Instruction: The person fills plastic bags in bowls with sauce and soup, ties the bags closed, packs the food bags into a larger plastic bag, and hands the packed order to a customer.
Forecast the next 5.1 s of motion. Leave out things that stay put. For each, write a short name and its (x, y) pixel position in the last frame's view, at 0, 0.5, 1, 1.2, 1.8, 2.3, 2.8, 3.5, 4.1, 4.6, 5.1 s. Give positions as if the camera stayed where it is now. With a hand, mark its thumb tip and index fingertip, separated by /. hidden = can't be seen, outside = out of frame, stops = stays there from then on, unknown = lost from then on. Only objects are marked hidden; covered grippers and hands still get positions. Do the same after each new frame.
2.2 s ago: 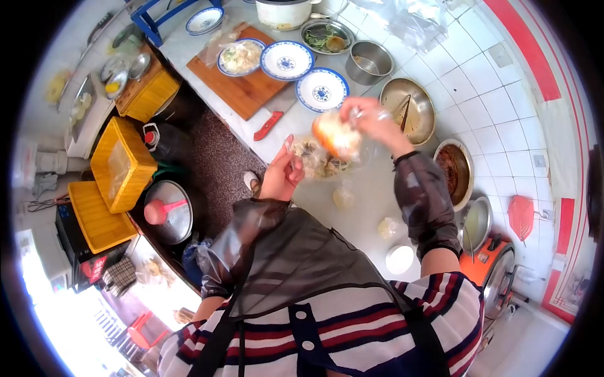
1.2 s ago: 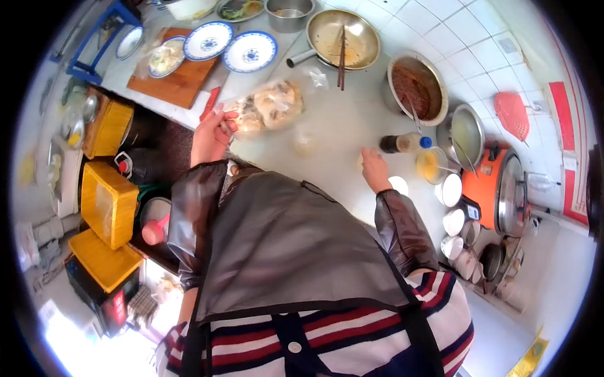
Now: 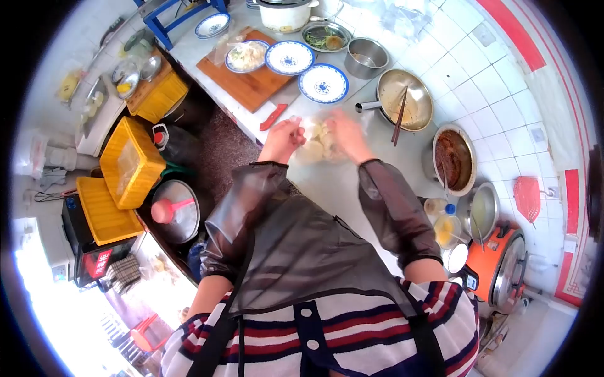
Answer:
large clear plastic carrier bag: (319, 141) (335, 136) (332, 140) (332, 145) hidden hidden hidden (329, 140) (329, 140) (338, 142) (341, 140)
small tied bag of pale soup: (324, 137) hidden hidden hidden hidden hidden hidden (298, 118) stops
small tied bag of pale soup: hidden hidden hidden hidden (82, 121) (82, 121) (79, 121) (143, 110) (195, 97) (248, 90) (248, 90)
small tied bag of pale soup: hidden hidden hidden hidden hidden (79, 118) (86, 110) (147, 90) (267, 79) stops
small tied bag of pale soup: hidden hidden hidden hidden (88, 109) (88, 109) (91, 100) (176, 108) (273, 198) (318, 148) (323, 136)
small tied bag of pale soup: hidden hidden hidden hidden (89, 101) (89, 101) (92, 95) (171, 118) (258, 218) (321, 169) (321, 150)
left hand: (299, 121)/(301, 124) (317, 94)/(318, 98) (325, 121)/(328, 120) (310, 126)/(310, 129) (137, 133)/(141, 130) (110, 133)/(112, 132) (82, 107)/(78, 107) (129, 85)/(131, 84) (254, 87)/(252, 76) (292, 133)/(288, 131) (305, 127)/(312, 129)
right hand: (333, 124)/(333, 118) (388, 149)/(398, 150) (321, 136)/(321, 123) (320, 138)/(319, 125) (139, 71)/(140, 67) (83, 109)/(82, 109) (84, 96)/(87, 93) (169, 95)/(176, 99) (278, 195)/(279, 202) (333, 139)/(331, 143) (341, 126)/(346, 127)

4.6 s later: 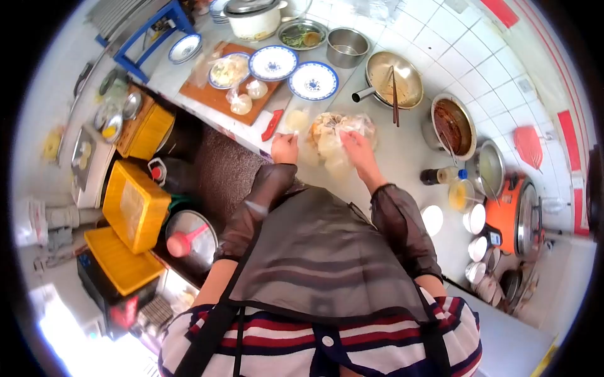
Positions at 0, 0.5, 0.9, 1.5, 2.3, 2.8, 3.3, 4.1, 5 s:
large clear plastic carrier bag: (343, 135) (351, 133) (347, 142) (337, 134) (350, 138) (349, 138) (341, 141) (330, 142) (330, 140)
small tied bag of pale soup: (297, 120) (297, 120) (297, 120) (305, 111) (292, 108) (292, 108) (292, 108) (291, 110) (297, 106)
small tied bag of pale soup: (329, 145) (330, 132) (336, 146) (336, 139) (335, 129) hidden hidden hidden hidden
small tied bag of pale soup: (338, 165) (332, 146) (343, 153) (342, 151) (341, 148) hidden hidden hidden hidden
left hand: (298, 136)/(292, 135) (314, 127)/(320, 128) (319, 140)/(326, 137) (314, 130)/(322, 126) (315, 130)/(324, 127) (330, 117)/(334, 126) (322, 133)/(325, 132) (318, 131)/(326, 127) (313, 128)/(318, 123)
right hand: (342, 133)/(340, 138) (345, 118)/(350, 119) (331, 124)/(331, 123) (301, 104)/(303, 99) (401, 144)/(401, 140) (387, 105)/(387, 107) (332, 141)/(324, 125) (293, 102)/(288, 100) (298, 99)/(297, 94)

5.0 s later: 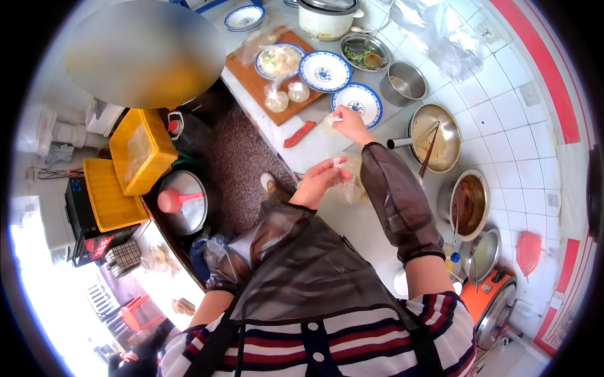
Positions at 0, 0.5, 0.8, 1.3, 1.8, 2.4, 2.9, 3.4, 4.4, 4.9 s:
large clear plastic carrier bag: (347, 183) (341, 171) (336, 164) (340, 167) (361, 180) (370, 189) (367, 186) (370, 186) (365, 210) (352, 204)
small tied bag of pale soup: (277, 101) (277, 101) (277, 101) (277, 99) (355, 166) (366, 178) hidden hidden hidden hidden
small tied bag of pale soup: (298, 91) (293, 90) (297, 95) (292, 106) (364, 186) (369, 196) hidden hidden hidden hidden
left hand: (336, 168)/(343, 162) (333, 166)/(342, 166) (336, 164)/(348, 162) (334, 164)/(345, 161) (337, 160)/(348, 155) (342, 173)/(350, 169) (337, 178)/(343, 181) (343, 177)/(350, 174) (337, 190)/(334, 188) (322, 197)/(323, 197)
right hand: (335, 122)/(336, 116) (295, 92)/(288, 87) (295, 98)/(291, 86) (275, 97)/(278, 91) (366, 165)/(373, 163) (399, 192)/(398, 190) (373, 199)/(369, 194) (359, 191)/(360, 188) (415, 199)/(408, 199) (355, 223)/(353, 210)

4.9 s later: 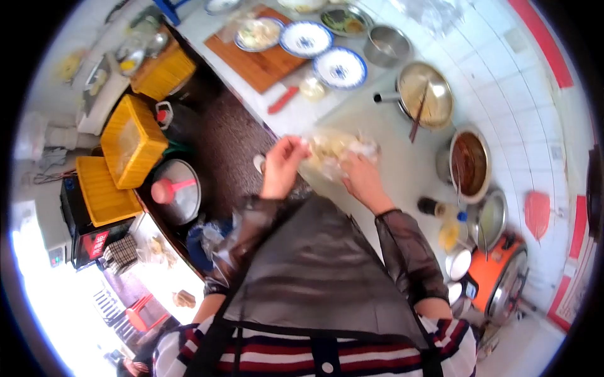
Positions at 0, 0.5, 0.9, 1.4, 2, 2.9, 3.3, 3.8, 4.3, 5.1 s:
large clear plastic carrier bag: (340, 156) (337, 156) (343, 156) (344, 156) (351, 156) (352, 143) (347, 142) (345, 140) (358, 140) (353, 144)
left hand: (304, 146)/(305, 147) (298, 154)/(300, 153) (303, 156)/(303, 156) (302, 157)/(303, 156) (311, 139)/(321, 132) (317, 123)/(325, 120) (315, 120)/(323, 119) (317, 116)/(327, 115) stops
right hand: (346, 180)/(343, 166) (358, 170)/(358, 157) (396, 171)/(401, 166) (351, 181)/(348, 169) (347, 171)/(346, 159) (365, 172)/(366, 163) (359, 151)/(360, 143) (346, 139)/(345, 140) (330, 153)/(329, 141) (330, 147)/(332, 139)

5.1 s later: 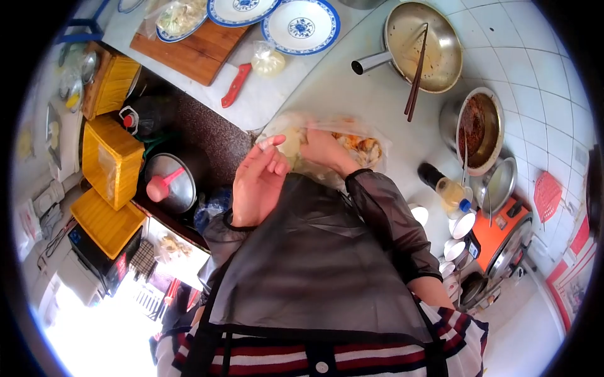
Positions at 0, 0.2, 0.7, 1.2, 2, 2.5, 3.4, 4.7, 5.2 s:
large clear plastic carrier bag: (328, 149) (329, 149) (334, 150) (335, 152) (329, 169) (287, 168) (318, 179) (310, 169) (306, 191)
small tied bag of pale soup: (268, 61) (268, 61) (268, 61) (268, 61) (268, 61) (266, 69) (330, 155) (313, 136) hidden
left hand: (268, 147)/(282, 137) (268, 148)/(282, 137) (269, 149)/(283, 139) (269, 152)/(283, 140) (272, 166)/(277, 164) (267, 167)/(274, 165) (260, 163)/(270, 158) (270, 172)/(270, 168) unknown
right hand: (303, 143)/(305, 127) (301, 146)/(303, 130) (301, 145)/(305, 126) (303, 146)/(306, 128) (401, 139)/(392, 147) (265, 66)/(257, 59) (357, 173)/(354, 173) (337, 137)/(334, 130) unknown

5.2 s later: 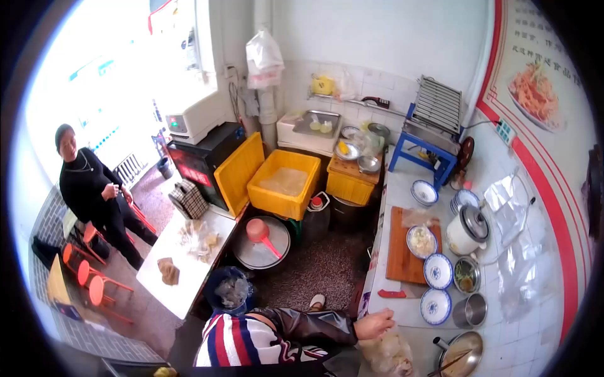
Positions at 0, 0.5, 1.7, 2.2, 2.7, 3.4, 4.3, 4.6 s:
large clear plastic carrier bag: (390, 352) (388, 355) (372, 354) (377, 373) (388, 358) (392, 362) (385, 357) (386, 357)

